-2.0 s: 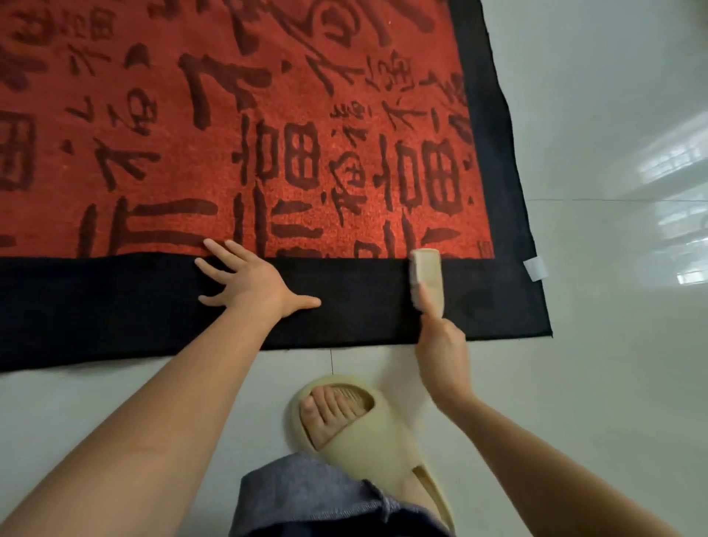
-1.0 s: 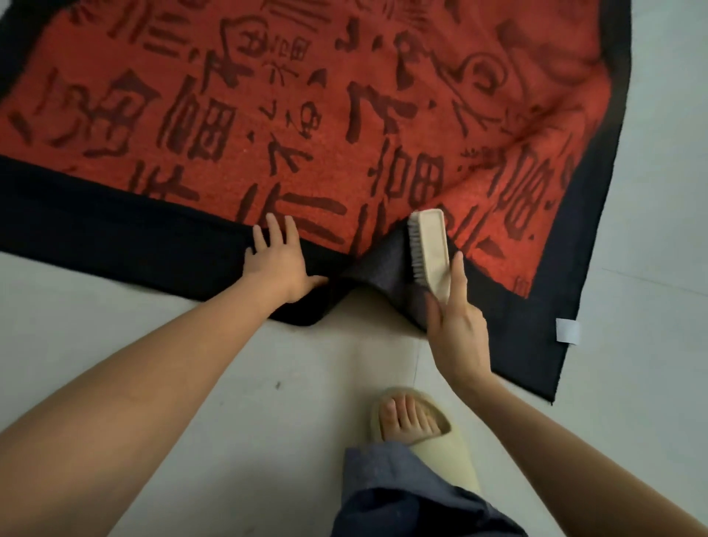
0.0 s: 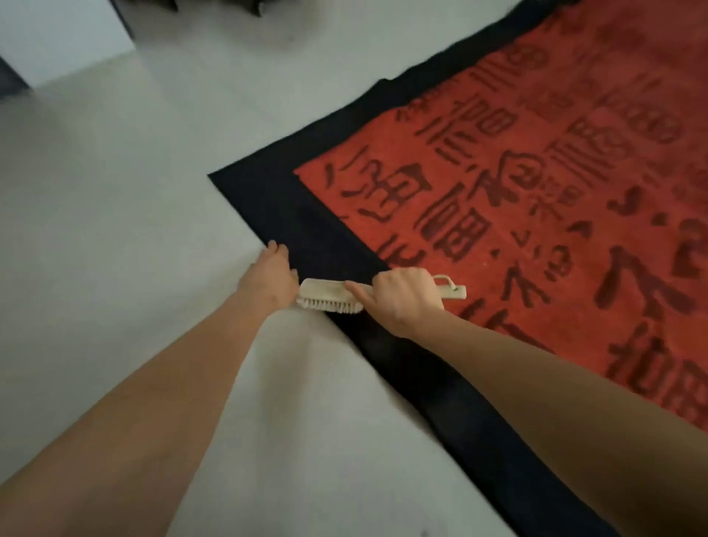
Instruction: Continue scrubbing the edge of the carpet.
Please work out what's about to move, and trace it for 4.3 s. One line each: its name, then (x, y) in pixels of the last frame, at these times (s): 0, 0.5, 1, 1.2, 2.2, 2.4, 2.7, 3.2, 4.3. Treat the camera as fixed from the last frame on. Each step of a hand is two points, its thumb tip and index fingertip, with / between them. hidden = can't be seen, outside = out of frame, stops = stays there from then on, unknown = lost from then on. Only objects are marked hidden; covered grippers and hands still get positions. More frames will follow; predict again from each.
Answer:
cream scrubbing brush: (354, 296) (278, 203) (310, 248) (293, 234) (326, 269) (307, 244) (310, 249) (329, 268) (352, 306)
left hand: (290, 269)/(281, 253) (225, 219)/(227, 202) (256, 205)/(251, 200) (254, 206)/(252, 198) (287, 239)/(254, 200) (285, 236)/(253, 200) (284, 235)/(252, 200) (297, 236)/(271, 203) (315, 271)/(283, 218)
right hand: (351, 281)/(365, 288) (283, 196)/(283, 193) (304, 220)/(334, 228) (301, 222)/(300, 220) (322, 241)/(343, 250) (318, 227)/(335, 231) (303, 224)/(321, 230) (345, 253)/(353, 256) (363, 282)/(385, 288)

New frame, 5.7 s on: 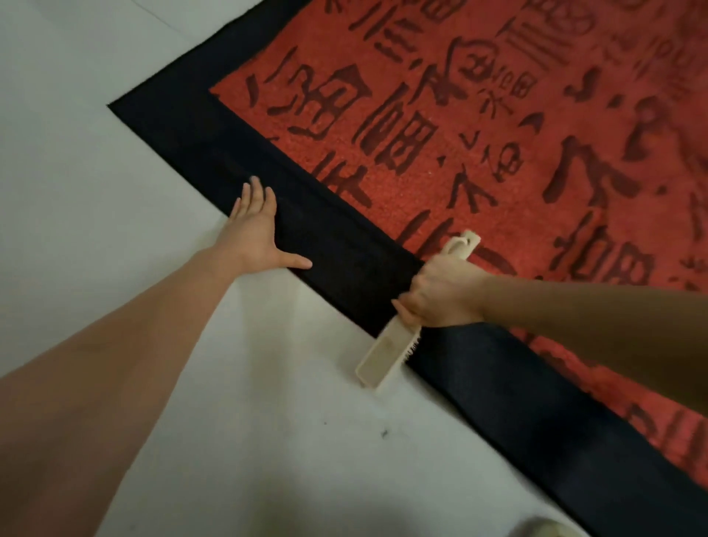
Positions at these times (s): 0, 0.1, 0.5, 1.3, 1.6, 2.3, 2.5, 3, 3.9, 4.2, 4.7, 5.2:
cream scrubbing brush: (398, 335) (375, 288) (405, 329) (458, 388) (469, 395) (493, 397) (536, 432) (509, 426) (625, 528) (637, 536) outside outside
left hand: (311, 261)/(268, 182) (335, 265)/(308, 193) (391, 301)/(328, 218) (384, 315)/(330, 222) (380, 310)/(330, 223) (471, 385)/(449, 272) (473, 391)/(451, 273) (471, 393)/(452, 273) (560, 460)/(569, 359) (624, 511)/(631, 387) (630, 529)/(643, 403) outside/(705, 456)
right hand: (396, 294)/(429, 303) (382, 252)/(416, 267) (413, 295)/(444, 301) (464, 346)/(498, 364) (475, 355)/(515, 370) (512, 363)/(539, 382) (533, 385)/(571, 401) (533, 394)/(575, 422) (645, 482)/(674, 513) (664, 495)/(696, 531) outside outside

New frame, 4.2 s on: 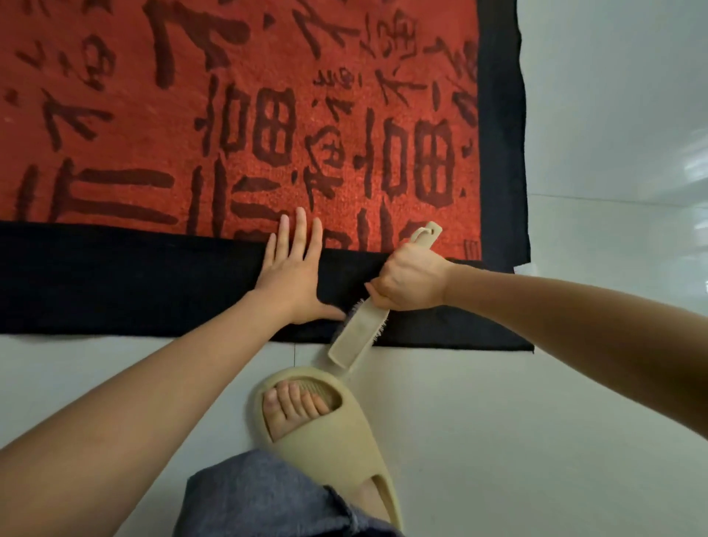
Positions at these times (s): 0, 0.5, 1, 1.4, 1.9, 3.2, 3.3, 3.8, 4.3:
cream scrubbing brush: (368, 319) (442, 331) (458, 308) (498, 308) (442, 305) (474, 274) (443, 278) (426, 271) (408, 276)
left hand: (351, 309)/(316, 215) (369, 316)/(336, 220) (379, 315)/(385, 231) (406, 338)/(401, 235) (396, 335)/(397, 231) (380, 337)/(378, 230) (382, 336)/(389, 232) (380, 336)/(375, 224) (379, 341)/(365, 223)
right hand: (367, 279)/(402, 286) (430, 285)/(461, 296) (473, 319)/(473, 345) (483, 336)/(505, 297) (445, 338)/(450, 296) (471, 301)/(477, 265) (436, 309)/(438, 271) (446, 293)/(434, 262) (423, 302)/(407, 269)

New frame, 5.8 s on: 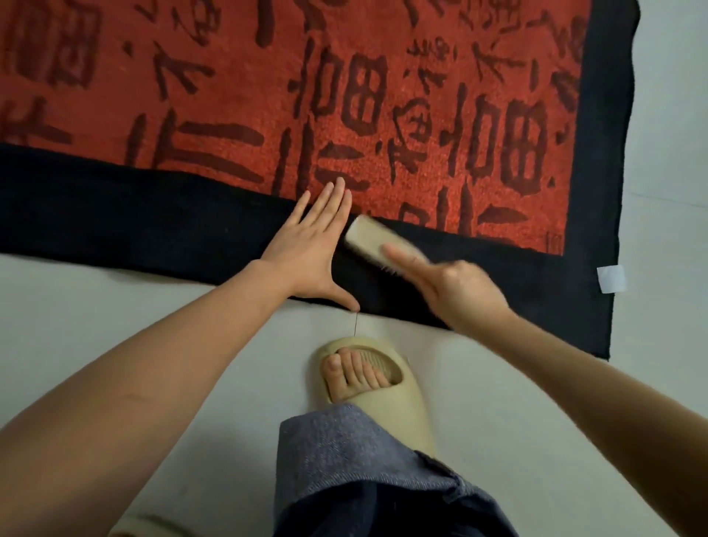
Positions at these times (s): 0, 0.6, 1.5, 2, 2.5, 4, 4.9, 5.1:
cream scrubbing brush: (389, 250) (324, 271) (351, 201) (275, 262) (288, 177) (170, 258) (102, 227) (76, 208)
left hand: (365, 311)/(351, 188) (304, 294)/(318, 173) (264, 292)/(280, 168) (254, 291)/(270, 171) (221, 268)/(235, 147) (202, 269)/(70, 214) (132, 245)/outside (137, 254)/outside
right hand: (417, 278)/(389, 241) (349, 286)/(313, 256) (366, 233)/(345, 186) (311, 286)/(266, 248) (301, 213)/(283, 166) (205, 273)/(151, 236) (129, 234)/(92, 214) (117, 219)/(65, 198)

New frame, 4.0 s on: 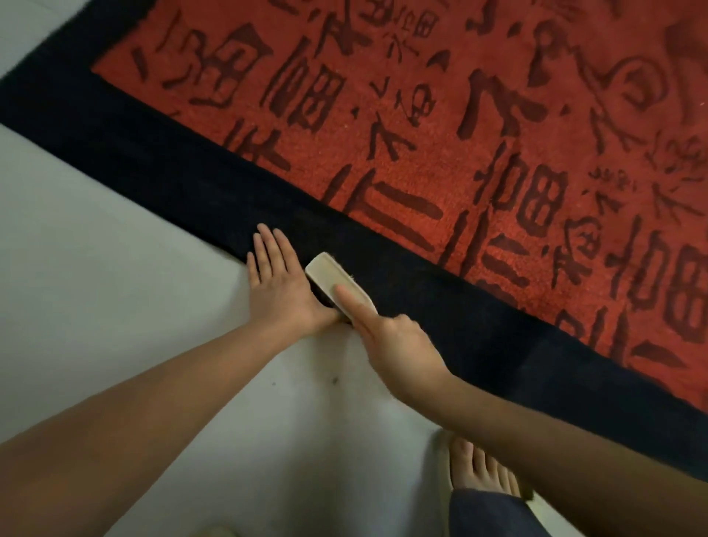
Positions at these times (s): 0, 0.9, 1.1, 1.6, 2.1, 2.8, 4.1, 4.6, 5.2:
cream scrubbing brush: (346, 293) (303, 249) (290, 226) (273, 256) (305, 181) (286, 156) (173, 177) (158, 114) (138, 93)
left hand: (361, 309)/(275, 227) (317, 271)/(208, 213) (316, 278)/(209, 213) (303, 281)/(207, 216) (314, 284)/(209, 220) (265, 264)/(163, 193) (201, 214)/(80, 174) (195, 214)/(82, 159) (198, 214)/(85, 158)
right hand: (368, 316)/(342, 270) (323, 262)/(299, 235) (316, 246)/(285, 216) (296, 271)/(267, 245) (328, 201)/(302, 172) (311, 175)/(292, 153) (198, 187)/(169, 169) (184, 137)/(153, 111) (165, 111)/(143, 93)

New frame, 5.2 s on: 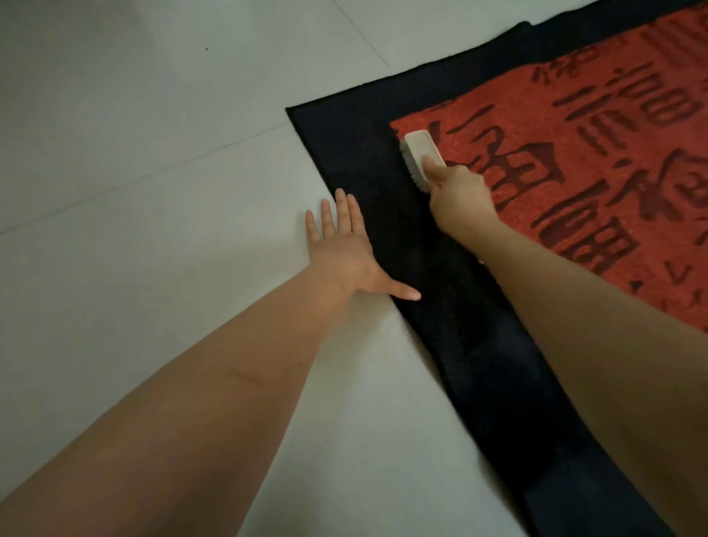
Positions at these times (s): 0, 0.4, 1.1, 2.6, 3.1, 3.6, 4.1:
cream scrubbing brush: (426, 163) (383, 147) (374, 139) (357, 102) (279, 185) (374, 170) (420, 159)
left hand: (416, 299)/(348, 193) (414, 301)/(347, 196) (415, 301)/(349, 197) (416, 302)/(354, 198) (423, 297)/(375, 226) (332, 157)/(326, 139) (335, 160)/(322, 155)
right hand: (441, 189)/(427, 162) (399, 174)/(383, 150) (390, 167)/(370, 142) (380, 125)/(369, 109) (309, 216)/(275, 180) (385, 198)/(370, 170) (432, 188)/(421, 163)

